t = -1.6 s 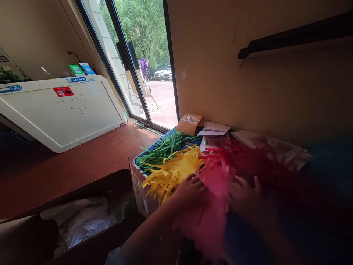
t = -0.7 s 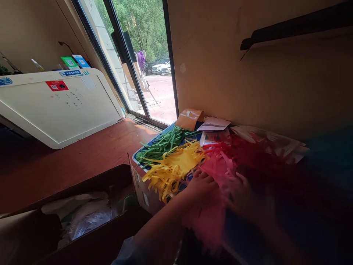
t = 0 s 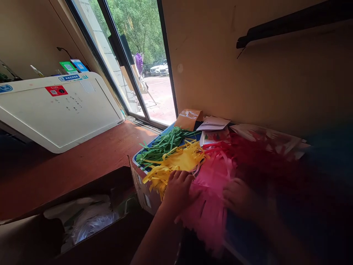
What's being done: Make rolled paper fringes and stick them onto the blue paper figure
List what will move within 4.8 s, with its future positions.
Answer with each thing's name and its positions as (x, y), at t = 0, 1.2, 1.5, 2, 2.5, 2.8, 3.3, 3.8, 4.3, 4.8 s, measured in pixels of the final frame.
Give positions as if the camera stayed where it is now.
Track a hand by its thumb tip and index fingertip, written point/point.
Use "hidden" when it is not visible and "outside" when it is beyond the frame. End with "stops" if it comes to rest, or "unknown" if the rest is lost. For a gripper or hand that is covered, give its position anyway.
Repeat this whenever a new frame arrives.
pink fringed paper sheet: hidden hidden hidden (210, 174) (215, 167) (216, 164) (225, 157) (235, 170) (237, 175) (243, 182)
left hand: (203, 189)/(197, 179) (210, 205)/(204, 183) (209, 209)/(206, 190) (204, 197)/(201, 183) (216, 213)/(214, 199) (234, 234)/(229, 200) (210, 204)/(212, 196) (227, 169)/(224, 170) (217, 175)/(220, 176) (222, 176)/(224, 172)
right hand: (223, 195)/(225, 198) (216, 169)/(214, 171) (214, 168)/(213, 170) (220, 162)/(219, 163) (226, 154)/(223, 155) (229, 151)/(227, 152) (239, 149)/(237, 150) (254, 165)/(252, 164) (262, 168)/(264, 166) (268, 181)/(270, 180)

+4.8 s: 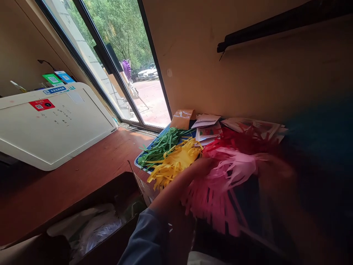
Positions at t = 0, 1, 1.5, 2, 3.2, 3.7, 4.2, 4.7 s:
pink fringed paper sheet: (236, 166) (234, 147) (249, 156) (260, 146) hidden hidden outside (312, 227)
left hand: (219, 165)/(220, 162) (229, 157)/(230, 158) (243, 158)/(241, 161) (228, 151)/(237, 158) (214, 170)/(212, 157) (240, 186)/(247, 184) (208, 195)/(208, 193) (287, 234)/(276, 198)
right hand: (253, 160)/(255, 159) (246, 138)/(247, 139) (252, 160)/(248, 156) (263, 145)/(261, 145) unknown

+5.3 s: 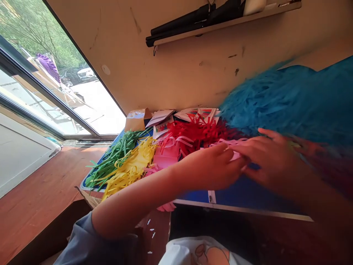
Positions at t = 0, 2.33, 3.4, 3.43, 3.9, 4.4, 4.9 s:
pink fringed paper sheet: (234, 149) (232, 186) (226, 185) (226, 185) (236, 193) (232, 194) (226, 200)
left hand: (238, 173)/(239, 170) (234, 218)/(227, 185) (216, 182)/(210, 183) (216, 182)/(210, 182) (237, 205)/(228, 179) (226, 209)/(228, 203) (214, 213)/(217, 210)
right hand: (240, 162)/(229, 152) (259, 236)/(249, 216) (239, 181)/(241, 187) (238, 180)/(240, 187) (241, 181)/(245, 189) (252, 229)/(243, 222) (246, 223)/(238, 218)

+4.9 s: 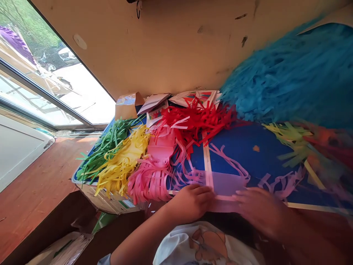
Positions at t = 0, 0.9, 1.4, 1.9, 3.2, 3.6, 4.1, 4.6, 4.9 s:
pink fringed paper sheet: (225, 191) (222, 180) (223, 179) (221, 177) (227, 178) (226, 177) stops
left hand: (212, 205)/(216, 201) (208, 177)/(204, 177) (207, 174)/(204, 175) (205, 173)/(205, 173) (231, 209)/(223, 173) (232, 218)/(225, 177) (218, 169)/(214, 166) (211, 164)/(208, 165) (209, 165)/(208, 164)
right hand: (245, 214)/(236, 208) (233, 174)/(240, 180) (237, 170)/(237, 174) (237, 170)/(236, 172) (240, 169)/(239, 164) (238, 170)/(238, 168) (241, 170)/(238, 170) (242, 170)/(240, 170) (245, 169)/(239, 169)

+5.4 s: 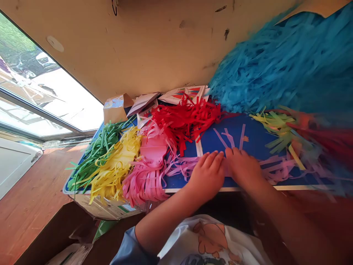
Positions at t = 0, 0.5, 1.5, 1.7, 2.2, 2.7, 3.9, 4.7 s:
pink fringed paper sheet: (226, 167) (218, 167) (220, 169) (219, 172) (219, 171) (219, 169) (216, 164) (217, 163)
left hand: (225, 171)/(225, 159) (221, 185)/(205, 158) (219, 185)/(212, 164) (214, 181)/(215, 172) (215, 183)/(215, 174) (214, 180)/(216, 174) (203, 164)/(202, 165) (206, 171)/(207, 171)
right hand: (231, 156)/(229, 156) (234, 156)/(230, 155) (224, 179)/(223, 163) (226, 180)/(220, 174) (224, 182)/(220, 177) (225, 179)/(220, 176) (221, 163)/(220, 150) (228, 170)/(225, 168)

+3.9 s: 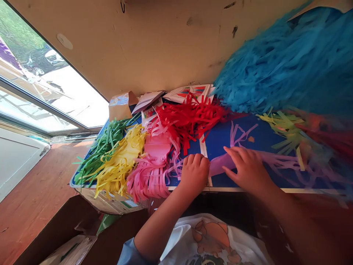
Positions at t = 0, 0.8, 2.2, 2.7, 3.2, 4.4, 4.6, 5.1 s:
pink fringed paper sheet: (220, 164) (221, 163) (225, 177) (227, 176) (221, 175) (223, 165) (223, 162) (223, 162)
left hand: (207, 163)/(206, 164) (210, 170)/(210, 171) (213, 193)/(217, 185) (230, 209)/(224, 173) (220, 196)/(209, 164) (209, 165)/(207, 164) (206, 163)/(205, 163) (203, 161)/(204, 160)
right hand: (225, 163)/(224, 150) (233, 170)/(229, 168) (243, 191)/(234, 188) (242, 189)/(231, 186) (241, 189)/(231, 184) (234, 160)/(235, 164) (235, 158)/(235, 160) (234, 153)/(237, 157)

